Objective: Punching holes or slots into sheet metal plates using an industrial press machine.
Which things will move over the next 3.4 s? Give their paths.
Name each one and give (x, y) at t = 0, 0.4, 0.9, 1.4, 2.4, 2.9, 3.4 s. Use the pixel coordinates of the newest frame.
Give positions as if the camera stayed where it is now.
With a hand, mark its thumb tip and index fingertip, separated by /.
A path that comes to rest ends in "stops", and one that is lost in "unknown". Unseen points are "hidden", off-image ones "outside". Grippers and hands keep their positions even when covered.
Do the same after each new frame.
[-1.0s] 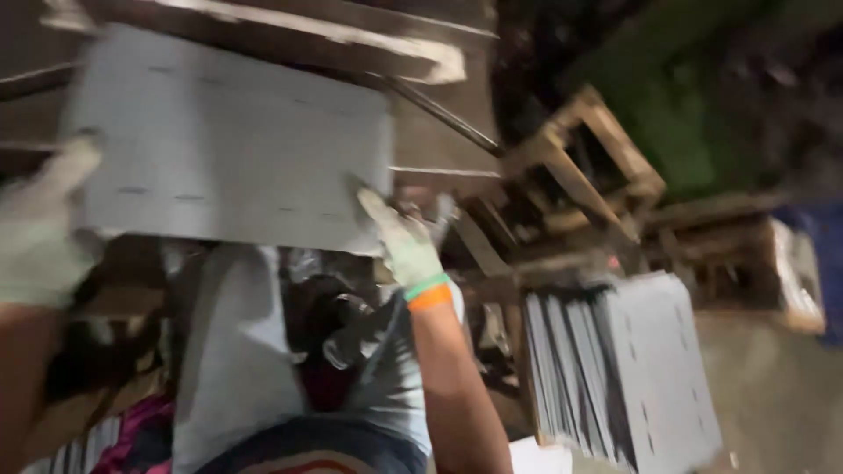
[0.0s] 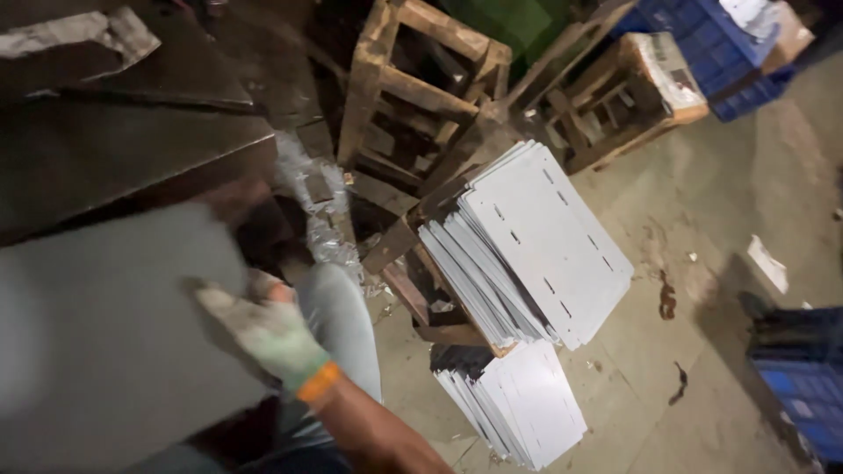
gray slotted sheet metal plate: (99, 336) (316, 302) (501, 220) (478, 239) (496, 221) (502, 231) (525, 240)
left hand: (258, 284)/(189, 288) (144, 319)/(147, 327) (424, 168)/(406, 196) (420, 195)/(390, 212) (415, 183)/(389, 194) unknown
right hand: (275, 291)/(284, 264) (449, 322)/(446, 306) (588, 289)/(589, 295) (553, 295)/(554, 293) (551, 293)/(575, 284) (487, 228)/(523, 214) (505, 229)/(532, 220)

